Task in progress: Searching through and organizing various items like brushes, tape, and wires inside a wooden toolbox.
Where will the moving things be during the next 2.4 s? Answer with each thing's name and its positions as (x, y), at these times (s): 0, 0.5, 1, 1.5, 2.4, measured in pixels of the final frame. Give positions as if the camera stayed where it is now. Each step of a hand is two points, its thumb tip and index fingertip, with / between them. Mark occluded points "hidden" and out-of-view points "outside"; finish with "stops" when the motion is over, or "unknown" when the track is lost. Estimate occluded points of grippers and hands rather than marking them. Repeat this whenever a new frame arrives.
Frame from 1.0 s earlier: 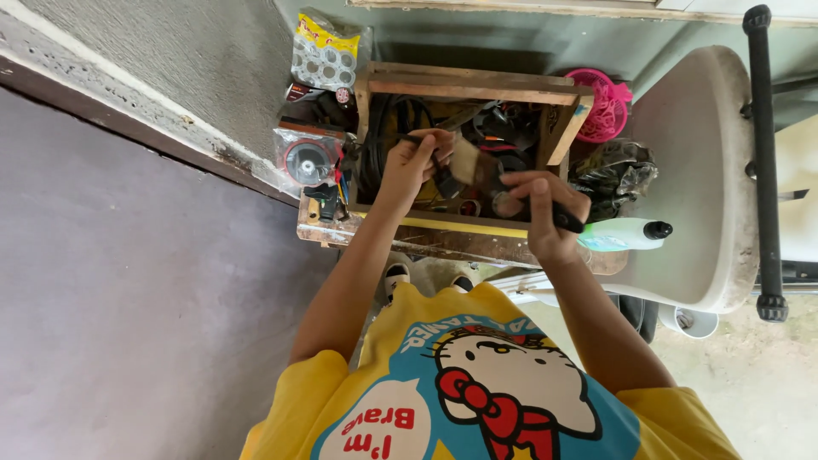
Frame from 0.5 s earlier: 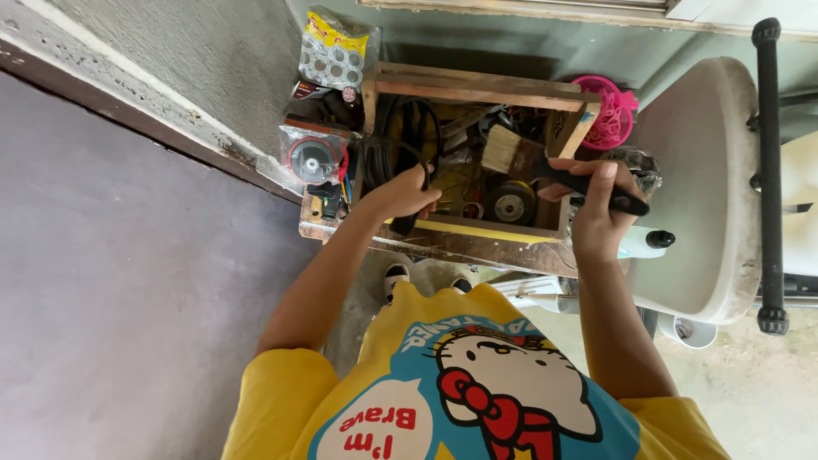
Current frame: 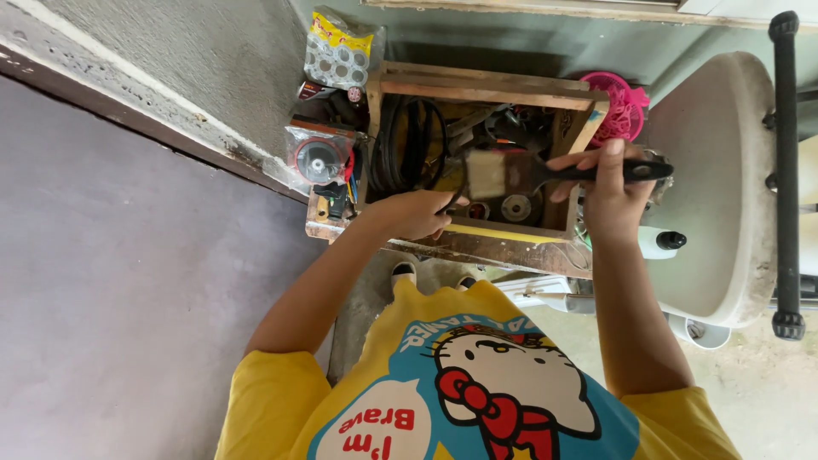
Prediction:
black-handled paintbrush: (556, 171) (545, 167) (573, 153) (554, 174) (546, 180)
black-handled metal hand tool: (449, 204) (459, 211) (442, 153) (458, 124) (493, 164)
left hand: (447, 219)/(455, 196) (447, 230)/(463, 212) (430, 146)/(430, 152) (439, 127)/(444, 142) (481, 167)/(489, 170)
right hand: (621, 141)/(588, 169) (573, 131)/(563, 164) (647, 142)/(590, 160) (599, 170)/(558, 186) (542, 183)/(542, 184)

